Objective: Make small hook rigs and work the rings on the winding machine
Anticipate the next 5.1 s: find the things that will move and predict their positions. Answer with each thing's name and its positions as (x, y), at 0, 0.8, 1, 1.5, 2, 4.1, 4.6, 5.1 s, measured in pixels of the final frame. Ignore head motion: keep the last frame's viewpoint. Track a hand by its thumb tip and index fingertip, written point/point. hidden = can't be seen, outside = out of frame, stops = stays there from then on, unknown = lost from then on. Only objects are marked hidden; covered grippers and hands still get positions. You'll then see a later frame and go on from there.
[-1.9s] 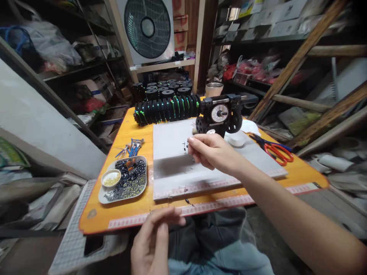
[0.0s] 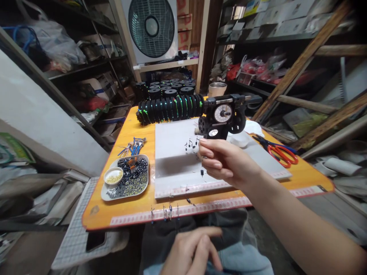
thin fishing line rig with black beads: (202, 173) (204, 185) (203, 191) (203, 196) (203, 194) (196, 229) (194, 233) (197, 218)
right hand: (198, 141)/(211, 158) (203, 140)/(213, 154) (203, 141)/(213, 156) (202, 142)/(212, 156) (200, 141)/(201, 158) (194, 132)/(206, 144) (194, 132)/(206, 144) (192, 132)/(200, 146)

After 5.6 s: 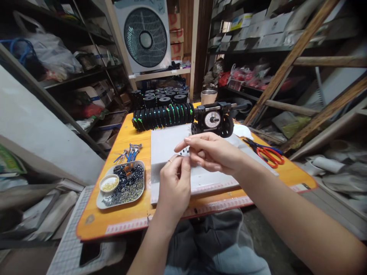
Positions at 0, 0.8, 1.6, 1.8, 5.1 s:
thin fishing line rig with black beads: (181, 155) (185, 167) (186, 200) (186, 199) hidden
left hand: (191, 160)/(197, 168) (192, 164)/(189, 174) (185, 222)/(190, 234) (185, 223)/(187, 235) (189, 187)/(185, 165)
right hand: (184, 139)/(179, 151) (184, 136)/(193, 150) (186, 138)/(194, 149) (185, 138)/(194, 149) (190, 143)/(193, 160)

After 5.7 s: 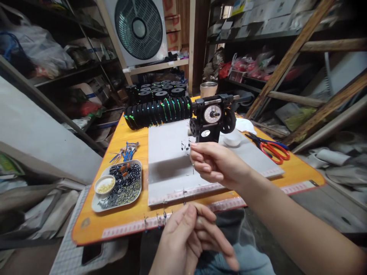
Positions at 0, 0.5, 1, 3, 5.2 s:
thin fishing line rig with black beads: (193, 174) (199, 199) (192, 187) (195, 197) (192, 240)
right hand: (190, 143)/(202, 160) (196, 141)/(209, 155) (190, 142)/(203, 159) (193, 142)/(204, 157) (190, 135)/(200, 146)

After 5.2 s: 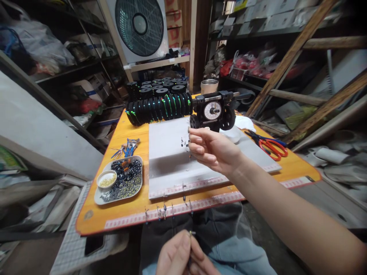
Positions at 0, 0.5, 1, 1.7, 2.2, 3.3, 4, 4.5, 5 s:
thin fishing line rig with black beads: (191, 229) (190, 229) (191, 207) (191, 165) (191, 201) (189, 212) hidden hidden hidden
thin fishing line rig with black beads: hidden hidden hidden hidden hidden hidden (199, 163) (197, 167) (195, 173)
right hand: (190, 131)/(200, 142) (191, 130)/(201, 140) (190, 129)/(199, 143) (190, 130)/(200, 141) (189, 132)/(197, 141) (188, 131)/(181, 128) (196, 132)/(201, 149) stops

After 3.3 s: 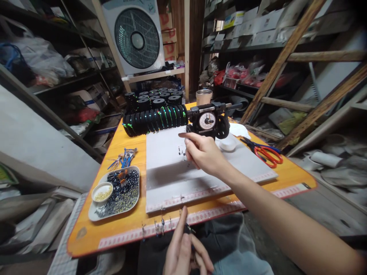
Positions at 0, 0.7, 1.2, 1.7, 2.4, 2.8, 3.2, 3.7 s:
thin fishing line rig with black beads: hidden (195, 175) (194, 178) (192, 184) (194, 186) (193, 192) stops
left hand: (188, 233)/(181, 209) (198, 188)/(208, 202) unknown
right hand: (185, 141)/(177, 138) (191, 144)/(197, 160) (190, 146)/(199, 159) (190, 146)/(199, 161) (192, 146)/(201, 160) (190, 147)/(200, 161) (191, 146)/(201, 161) (190, 147)/(195, 163)

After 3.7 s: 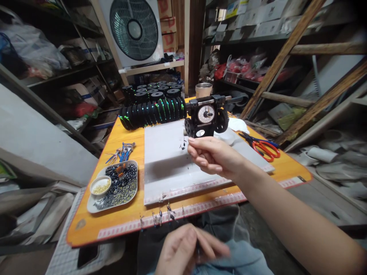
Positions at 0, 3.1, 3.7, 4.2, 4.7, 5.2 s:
thin fishing line rig with black beads: (190, 183) (190, 219) (190, 206) (189, 147) (189, 182) (189, 195)
right hand: (188, 139)/(192, 156) (185, 131)/(194, 146) (185, 131)/(194, 146) (187, 133)/(179, 147) (187, 130)/(195, 140) (186, 131)/(193, 142)

